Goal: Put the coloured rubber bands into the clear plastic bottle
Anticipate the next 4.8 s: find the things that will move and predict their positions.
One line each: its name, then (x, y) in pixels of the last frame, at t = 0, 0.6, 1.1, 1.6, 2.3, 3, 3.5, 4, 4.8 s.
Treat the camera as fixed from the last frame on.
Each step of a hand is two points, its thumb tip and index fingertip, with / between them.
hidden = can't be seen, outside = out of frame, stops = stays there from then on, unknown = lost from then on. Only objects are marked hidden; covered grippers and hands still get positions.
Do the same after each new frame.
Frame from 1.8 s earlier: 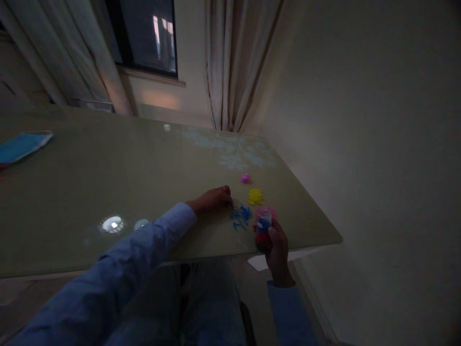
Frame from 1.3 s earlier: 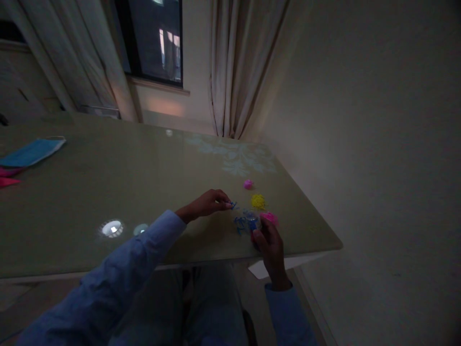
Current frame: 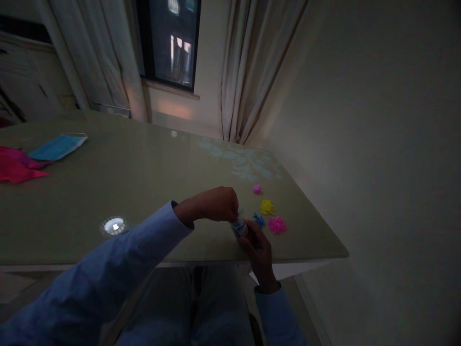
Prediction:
clear plastic bottle: (241, 231) (242, 230) (242, 232) (242, 233) (243, 234) (245, 232) (230, 227) (207, 217) (204, 218)
left hand: (235, 219)/(234, 223) (241, 218)/(236, 221) (240, 219)/(238, 221) (237, 219)/(242, 221) (244, 218)/(246, 218) (252, 222)/(249, 202) (238, 235)/(235, 219) (215, 223)/(209, 209) (212, 222)/(206, 208)
right hand: (241, 237)/(242, 222) (243, 239)/(243, 224) (243, 239)/(243, 225) (244, 239)/(243, 224) (245, 239)/(244, 225) (250, 240)/(245, 225) (235, 238)/(238, 221) (263, 221)/(264, 212) (258, 223)/(259, 224)

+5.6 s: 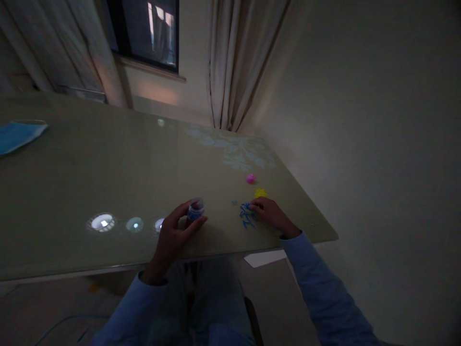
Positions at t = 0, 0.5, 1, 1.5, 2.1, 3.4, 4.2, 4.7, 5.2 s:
clear plastic bottle: (195, 212) (203, 212) (225, 209) (227, 212) (224, 211) (274, 219) (275, 219) (270, 220) (270, 221)
bunch of blue rubber bands: (247, 206) (246, 203) (240, 200) (233, 207) hidden hidden hidden hidden hidden
left hand: (204, 217)/(198, 203) (212, 215)/(207, 201) (229, 213)/(228, 198) (231, 217)/(230, 201) (231, 216)/(228, 200) (228, 216)/(233, 199) (232, 205)/(233, 205) (243, 208)/(238, 207) (247, 203)/(234, 212)
right hand: (249, 206)/(249, 210) (247, 202)/(250, 208) (242, 199)/(245, 205) (235, 206)/(239, 208) (232, 201)/(231, 205) (286, 215)/(282, 202) (285, 215)/(278, 204) (278, 216)/(275, 205) (279, 217)/(276, 206)

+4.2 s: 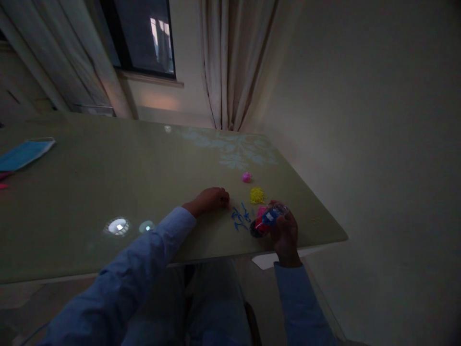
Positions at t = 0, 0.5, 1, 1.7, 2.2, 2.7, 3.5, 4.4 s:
clear plastic bottle: (268, 219) (263, 221) (263, 222) (263, 222) (263, 223) (263, 223) (261, 221) (219, 221)
bunch of blue rubber bands: hidden hidden (236, 214) (237, 215) (237, 213) (237, 211) (236, 207) (219, 207)
left hand: (226, 205)/(227, 206) (237, 209)/(233, 208) (240, 203)/(227, 213) (238, 220)/(235, 215) (232, 214)/(235, 215) (231, 213)/(234, 203) (233, 206)/(233, 208) (217, 204)/(216, 209)
right hand: (277, 215)/(273, 203) (271, 216)/(269, 204) (272, 217)/(270, 205) (271, 217)/(269, 206) (271, 217)/(268, 206) (271, 218)/(268, 206) (268, 216)/(266, 205) (214, 225)/(218, 214)

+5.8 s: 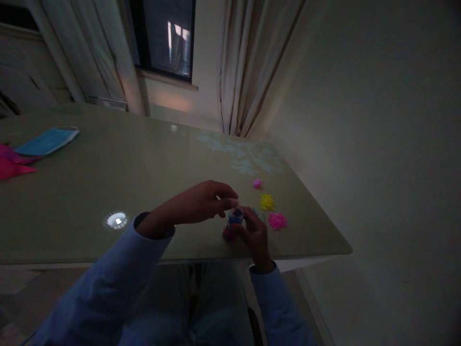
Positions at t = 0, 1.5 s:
clear plastic bottle: (234, 223) (212, 222)
left hand: (239, 204)/(238, 205) (217, 231)/(215, 217)
right hand: (231, 223)/(233, 210) (264, 224)/(257, 221)

